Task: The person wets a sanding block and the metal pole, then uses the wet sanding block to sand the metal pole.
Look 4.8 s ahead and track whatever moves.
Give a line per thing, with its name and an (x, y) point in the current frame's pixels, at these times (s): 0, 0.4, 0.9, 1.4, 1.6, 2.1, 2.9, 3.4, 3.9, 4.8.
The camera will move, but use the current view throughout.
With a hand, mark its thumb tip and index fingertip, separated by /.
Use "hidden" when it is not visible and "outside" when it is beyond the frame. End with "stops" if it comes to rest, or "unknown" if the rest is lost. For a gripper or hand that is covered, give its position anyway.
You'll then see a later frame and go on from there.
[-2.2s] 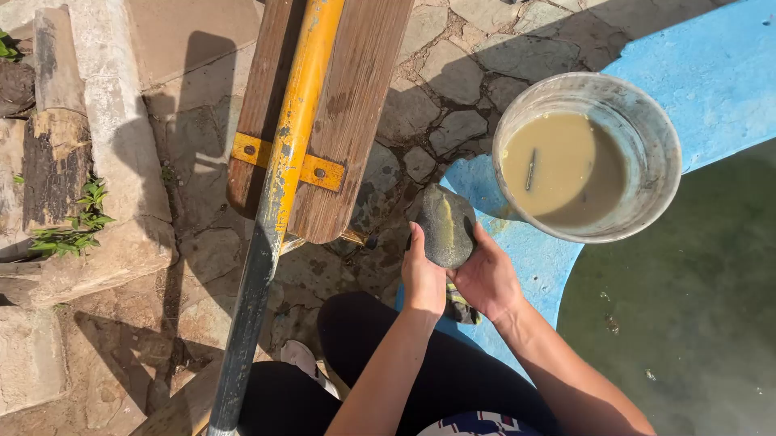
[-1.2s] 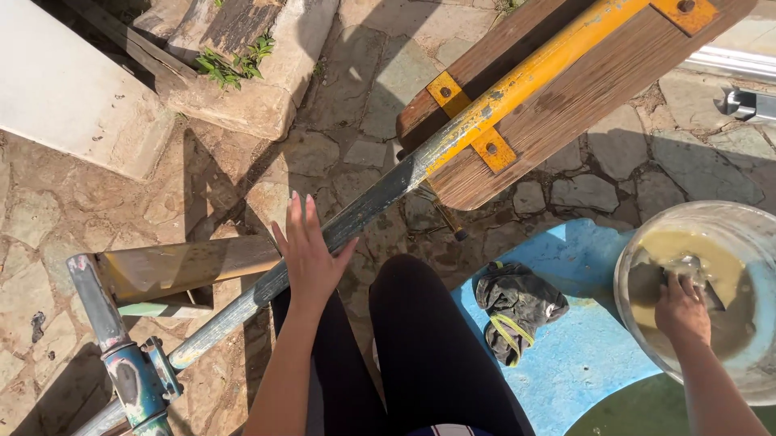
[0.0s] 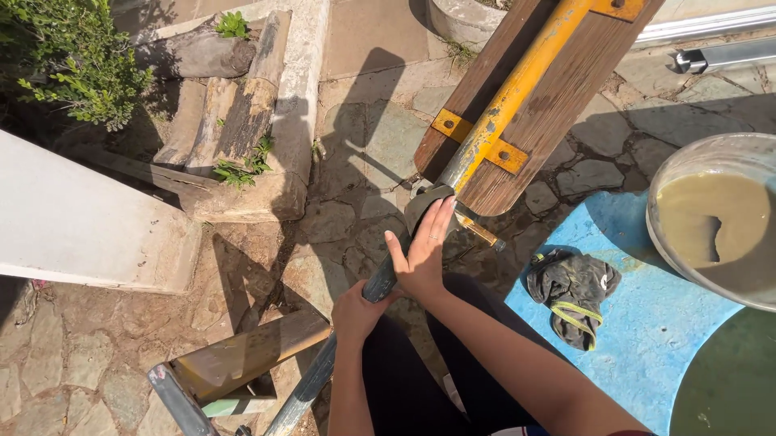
dark gray sanding pad: (428, 206) (430, 196) (477, 148) (438, 182) (471, 145) (447, 187) (425, 202) (435, 184) (470, 150) (441, 189)
right hand: (390, 232)/(438, 199) (393, 218)/(442, 187) (435, 154)/(488, 133) (400, 203)/(451, 172) (431, 154)/(487, 130) (409, 193)/(464, 171) (394, 218)/(442, 190) (404, 199)/(453, 171) (434, 156)/(487, 134) (411, 208)/(454, 176)

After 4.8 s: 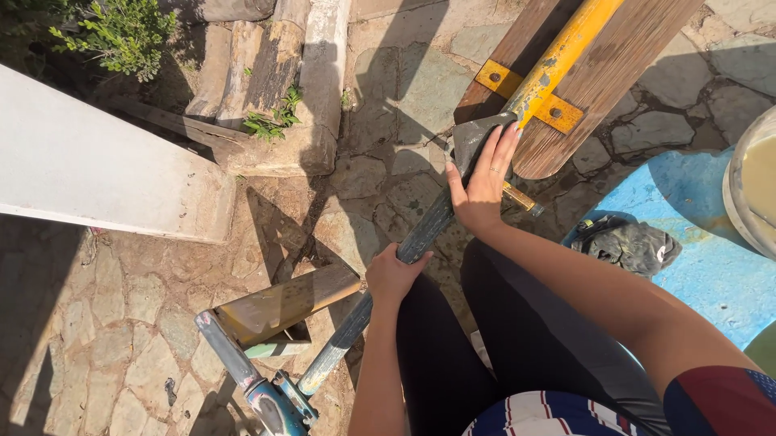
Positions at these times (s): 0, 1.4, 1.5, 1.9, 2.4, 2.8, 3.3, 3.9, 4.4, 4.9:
dark gray sanding pad: (483, 142) (569, 38) (523, 99) (503, 131) (526, 102) (541, 85) (539, 81) (453, 179) (504, 120) (482, 150)
right hand: (448, 162)/(499, 126) (512, 70)/(571, 11) (461, 152)/(498, 88) (460, 190)/(485, 120) (479, 149)/(510, 86) (482, 135)/(518, 77) (481, 103)/(546, 59) (414, 202)/(463, 170) (461, 127)/(522, 107) (447, 162)/(498, 138)

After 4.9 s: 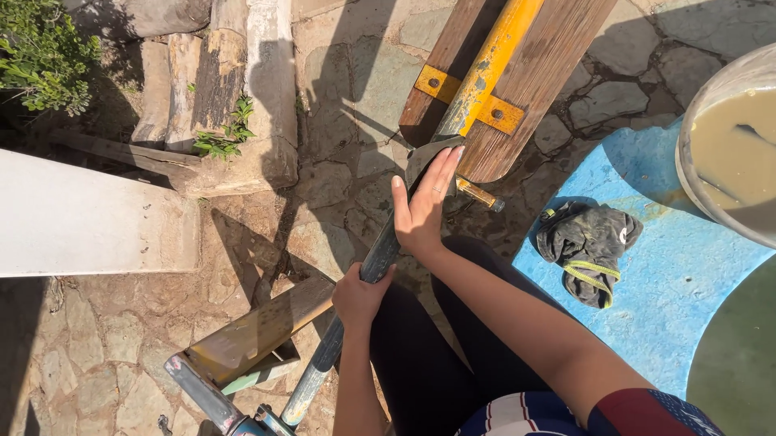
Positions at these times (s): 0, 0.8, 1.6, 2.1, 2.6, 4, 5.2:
dark gray sanding pad: (433, 161) (448, 134) (439, 141) (413, 185) (458, 117) (485, 82) (462, 130)
right hand: (398, 178)/(448, 146) (410, 148)/(464, 119) (404, 163)/(454, 125) (378, 213)/(416, 170) (410, 170)/(448, 102) (431, 141)/(464, 75) (413, 188)/(440, 136)

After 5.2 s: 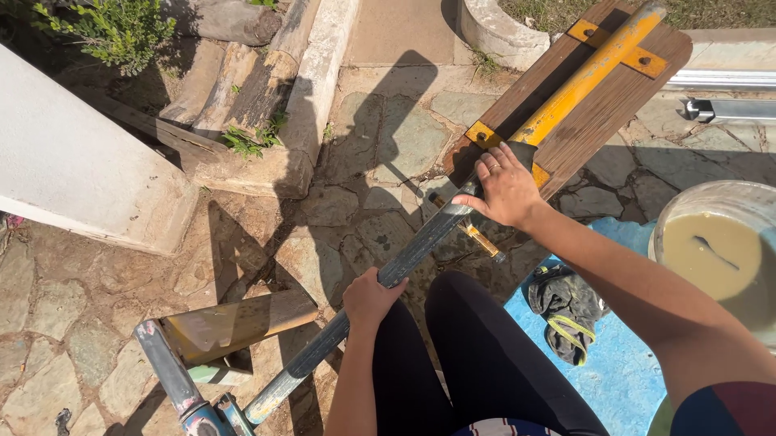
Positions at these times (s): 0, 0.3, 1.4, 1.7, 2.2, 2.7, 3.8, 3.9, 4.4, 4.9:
dark gray sanding pad: (503, 166) (573, 103) (523, 151) (516, 158) (525, 144) (497, 178) (492, 162) (465, 191) (453, 204) (457, 201)
left hand: (406, 279)/(378, 276) (406, 281)/(377, 292) (404, 282)/(377, 278) (406, 283)/(379, 279) (407, 284)/(381, 278) (408, 281)/(380, 275) (407, 278)/(379, 276) (407, 276)/(379, 275) (409, 277)/(380, 277) (409, 278)/(380, 281)
right hand: (452, 202)/(480, 169) (513, 132)/(541, 93) (465, 192)/(494, 154) (467, 202)/(489, 160) (470, 178)/(501, 139) (454, 182)/(503, 162) (459, 161)/(511, 152) (431, 195)/(482, 179) (415, 216)/(464, 194) (417, 216)/(461, 189)

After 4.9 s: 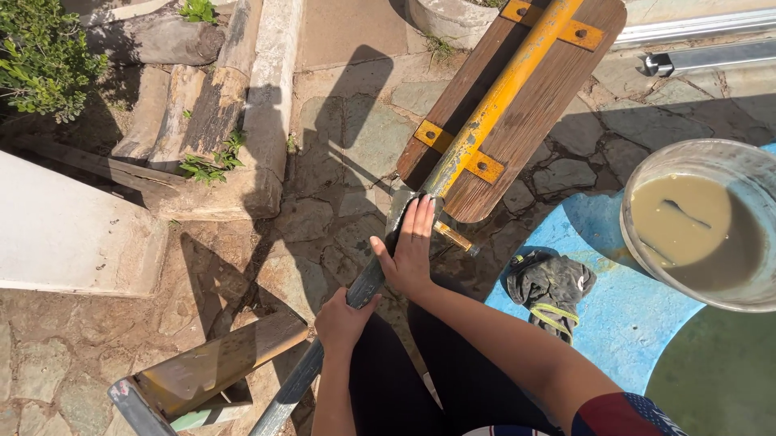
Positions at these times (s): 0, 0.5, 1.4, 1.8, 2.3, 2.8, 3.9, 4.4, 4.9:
dark gray sanding pad: (411, 213) (414, 201) (413, 207) (427, 187) (463, 139) (494, 149) (446, 154) (458, 140) (420, 190)
right hand: (373, 235)/(413, 200) (381, 216)/(427, 187) (377, 226)/(414, 193) (391, 203)/(434, 173) (399, 191)/(438, 147) (454, 178)/(477, 169) (409, 169)/(441, 136) (425, 141)/(476, 119) (394, 198)/(439, 171)

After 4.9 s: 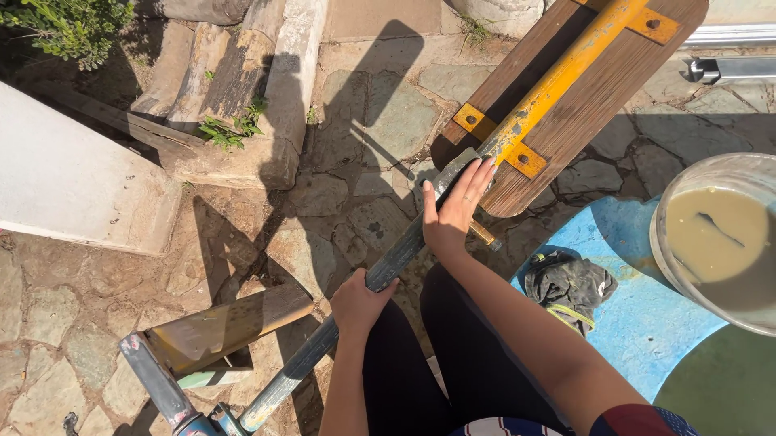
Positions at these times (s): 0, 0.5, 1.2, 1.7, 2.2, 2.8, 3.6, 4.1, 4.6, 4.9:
dark gray sanding pad: (456, 177) (450, 185) (458, 185) (572, 65) (534, 109) (532, 119) (478, 164) (475, 156) (539, 101) (458, 179)
right hand: (427, 182)/(479, 159) (420, 189)/(471, 168) (427, 187)/(482, 173) (545, 65)/(598, 42) (492, 113)/(529, 86) (481, 135)/(510, 112) (446, 194)/(459, 161) (427, 161)/(476, 136) (501, 98)/(551, 79) (417, 185)/(465, 161)

